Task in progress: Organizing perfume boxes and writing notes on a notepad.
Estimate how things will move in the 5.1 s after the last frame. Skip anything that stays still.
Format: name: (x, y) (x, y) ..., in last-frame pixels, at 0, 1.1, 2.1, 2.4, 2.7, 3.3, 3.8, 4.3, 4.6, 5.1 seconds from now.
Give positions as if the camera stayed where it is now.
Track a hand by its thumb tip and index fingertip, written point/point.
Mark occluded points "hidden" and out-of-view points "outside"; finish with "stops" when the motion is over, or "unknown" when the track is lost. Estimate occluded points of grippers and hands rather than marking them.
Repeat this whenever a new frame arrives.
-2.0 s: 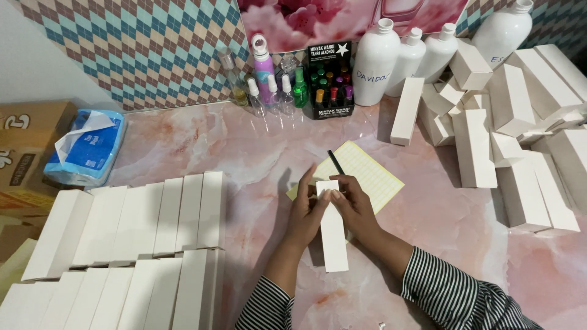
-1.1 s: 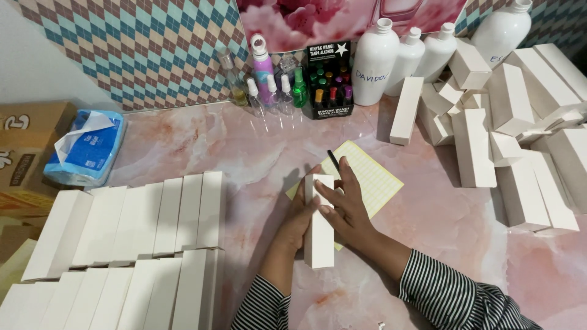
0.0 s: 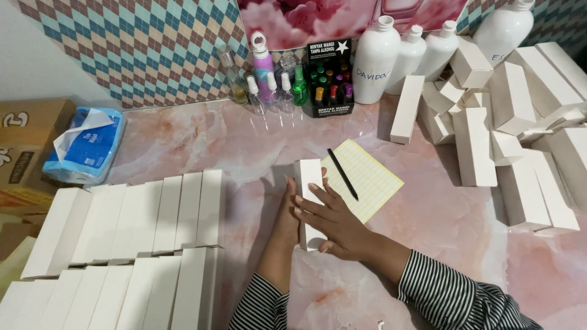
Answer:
long white perfume box: (311, 204) (305, 200) (313, 202) (319, 204) (325, 217) (340, 204) (355, 220) (335, 198) (340, 202) (346, 180)
black pen: (343, 174) (343, 174) (343, 174) (343, 174) (343, 174) (343, 174) (346, 165) (353, 157) (369, 166) (369, 166)
yellow sheet of white labels: (350, 185) (350, 185) (350, 185) (350, 185) (350, 185) (350, 185) (364, 169) (348, 176) stops
left hand: (293, 174)/(320, 169) (288, 175)/(312, 169) (300, 172)/(313, 171) (304, 201)/(305, 186) (328, 205)/(331, 194) (326, 180)/(350, 193) (349, 226)/(343, 182) (324, 198)/(319, 174) (334, 205)/(327, 183) (340, 209)/(328, 182)
right hand: (319, 257)/(291, 212) (312, 268)/(291, 211) (310, 270)/(287, 223) (310, 269)/(288, 220) (323, 230)/(315, 189) (356, 176)/(353, 171) (352, 176)/(348, 179) (336, 217)/(352, 188) (329, 221)/(346, 201) (337, 202)/(367, 166)

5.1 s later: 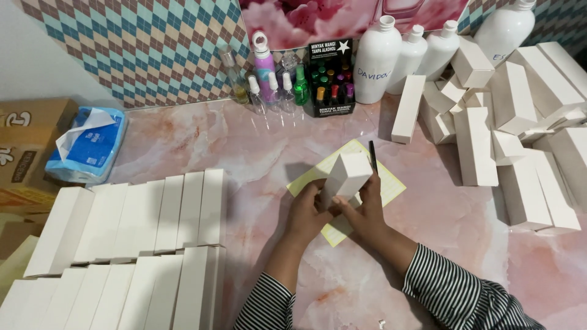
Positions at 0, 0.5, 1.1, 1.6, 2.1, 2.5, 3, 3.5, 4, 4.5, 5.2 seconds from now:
long white perfume box: (347, 180) (342, 167) (340, 177) (329, 200) (327, 197) (319, 198) (304, 206) (336, 193) (317, 211) (327, 227) (334, 173)
left hand: (341, 209)/(328, 181) (346, 202)/(332, 170) (310, 185)/(329, 186) (326, 194)/(326, 175) (312, 188)/(311, 167) (315, 184)/(307, 161) (275, 177)/(299, 173) (306, 180)/(322, 170) (305, 183)/(300, 169) (315, 180)/(328, 179) (272, 179)/(299, 162)
right hand: (338, 201)/(367, 166) (358, 177)/(346, 158) (346, 186)/(357, 167) (346, 190)/(337, 174) (346, 187)/(330, 175) (323, 210)/(330, 172) (321, 215)/(307, 199) (329, 207)/(339, 176) (327, 211)/(319, 182) (338, 190)/(331, 182) (366, 168)/(376, 167)

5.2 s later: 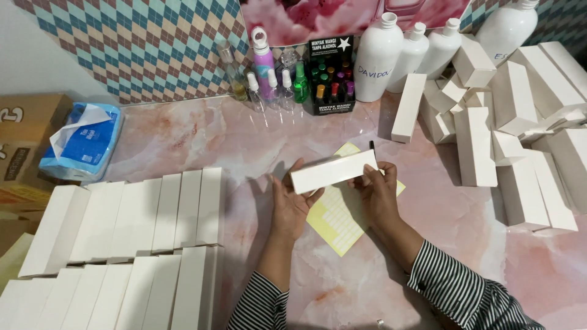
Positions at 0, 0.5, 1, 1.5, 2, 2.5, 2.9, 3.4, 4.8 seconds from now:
long white perfume box: (334, 171) (307, 202) (323, 209) (315, 179) (309, 205) (323, 211) (345, 171) (306, 192) (300, 187)
black pen: (372, 147) (372, 147) (372, 147) (372, 147) (372, 147) (372, 147) (372, 147) (372, 147) (353, 179)
left hand: (271, 177)/(298, 160) (286, 174)/(282, 161) (300, 178)/(307, 161) (274, 174)/(268, 164) (281, 172)/(286, 162) (306, 179)/(311, 163) (312, 182)/(307, 164) (281, 172)/(278, 160) (289, 169)/(297, 161)
right hand: (365, 166)/(376, 165) (329, 208)/(323, 198) (335, 190)/(340, 171) (332, 187)/(348, 165) (322, 226)/(306, 181) (329, 195)/(334, 174) (363, 160)/(380, 160) (319, 214)/(318, 179) (375, 176)/(370, 168)

